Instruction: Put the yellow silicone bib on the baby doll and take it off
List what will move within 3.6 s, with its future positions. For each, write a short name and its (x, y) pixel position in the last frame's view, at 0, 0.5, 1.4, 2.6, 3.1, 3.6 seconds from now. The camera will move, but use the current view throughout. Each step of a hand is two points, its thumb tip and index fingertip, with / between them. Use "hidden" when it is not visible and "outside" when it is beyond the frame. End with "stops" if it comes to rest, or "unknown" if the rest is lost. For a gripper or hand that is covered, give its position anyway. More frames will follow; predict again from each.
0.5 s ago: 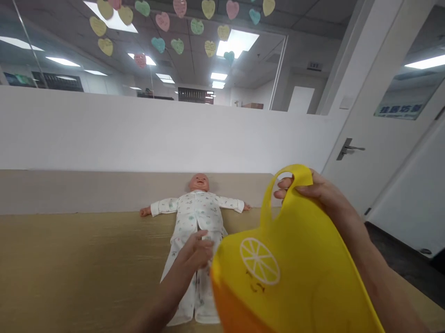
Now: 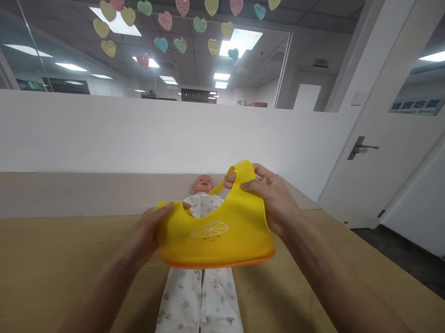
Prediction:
yellow silicone bib: (213, 233) (201, 203) (203, 213) (204, 216) stops
baby doll in white pajamas: (202, 209) (202, 209) (202, 209) (195, 189) stops
left hand: (178, 205)/(188, 210) (185, 173)/(188, 173) (192, 190)/(195, 189) (195, 192)/(199, 189) (194, 196)/(197, 190) (194, 194)/(195, 184)
right hand: (241, 187)/(243, 172) (221, 159)/(225, 158) (214, 185)/(216, 184) (208, 185)/(205, 187) (210, 185)/(207, 186) (206, 192)/(204, 192)

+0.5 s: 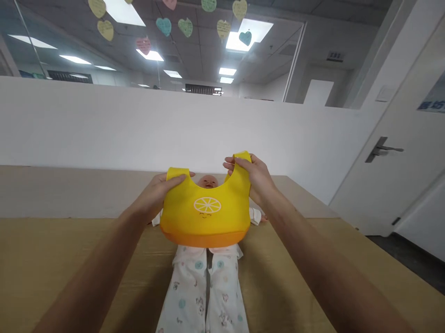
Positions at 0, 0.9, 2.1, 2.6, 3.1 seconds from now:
yellow silicone bib: (207, 211) (207, 220) (209, 224) stops
left hand: (188, 176)/(192, 174) (196, 192)/(199, 191) (198, 193)/(203, 190) (198, 198)/(201, 191) (198, 196)/(198, 184)
right hand: (235, 159)/(239, 158) (220, 187)/(222, 186) (213, 186)/(209, 188) (215, 187)/(212, 187) (211, 194)/(209, 194)

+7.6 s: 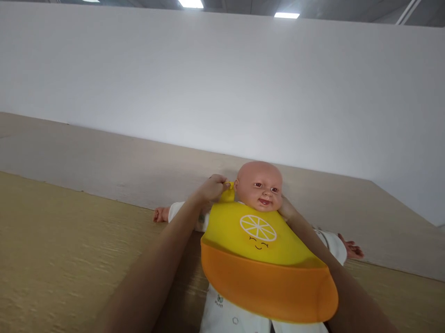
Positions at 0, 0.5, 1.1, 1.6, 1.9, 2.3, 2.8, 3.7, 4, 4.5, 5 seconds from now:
yellow silicone bib: (260, 247) (260, 247) (259, 247) (258, 248) (259, 247) (258, 248) (254, 244) (249, 241) (248, 238) (246, 236) (245, 234)
baby doll in white pajamas: (264, 275) (264, 275) (263, 276) (263, 276) (264, 276) (263, 276) (258, 272) (252, 269) (251, 267) (246, 264) (246, 264)
left hand: (230, 187)/(226, 192) (233, 188)/(231, 190) (234, 193)/(228, 196) (232, 194)/(222, 195) (230, 187)/(227, 187) (232, 185)/(230, 189) (229, 184)/(233, 188) (227, 182)/(230, 179) (228, 179)/(229, 188) (230, 183)/(232, 192) (228, 186)/(231, 188)
right hand: (261, 194)/(258, 192) (263, 194)/(260, 194) (264, 194)/(261, 193) (264, 194)/(260, 193) (263, 194)/(262, 194) (263, 194)/(260, 193) (267, 191)/(263, 192) (264, 191)/(262, 196) (267, 193)/(269, 198) (267, 197)/(268, 201) (266, 198)/(263, 200)

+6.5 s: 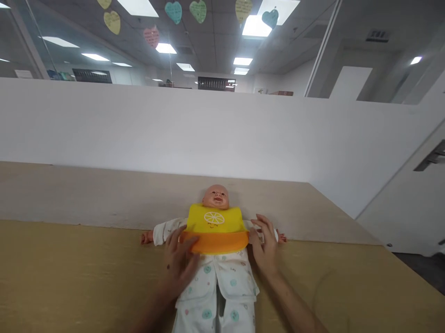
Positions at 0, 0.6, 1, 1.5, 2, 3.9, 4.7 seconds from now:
baby doll in white pajamas: (216, 256) (216, 256) (216, 256) (216, 256) (216, 256) (216, 256) (215, 272)
left hand: (195, 251)/(198, 238) (178, 251)/(180, 238) (166, 238)/(172, 227) (167, 248)/(170, 237) (173, 300)/(182, 287) (159, 285)/(167, 267) (203, 195)/(208, 195)
right hand: (253, 232)/(250, 223) (256, 255)/(252, 236) (266, 244)/(259, 234) (268, 254)/(258, 240) (254, 299)/(250, 265) (266, 287)/(258, 272) (237, 200)/(230, 201)

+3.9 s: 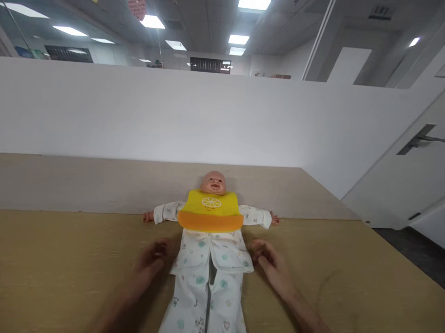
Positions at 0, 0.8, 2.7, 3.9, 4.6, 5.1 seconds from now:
yellow silicone bib: (211, 209) (213, 215) outside outside outside outside
baby doll in white pajamas: (211, 237) (212, 245) outside outside outside outside
left hand: (163, 259)/(170, 245) (200, 181)/(204, 181) (197, 300)/(193, 283) (189, 301)/(187, 297) (204, 305)/(199, 306) unknown
right hand: (259, 257)/(252, 245) (232, 185)/(226, 187) (220, 266)/(226, 268) (210, 300)/(203, 290) unknown

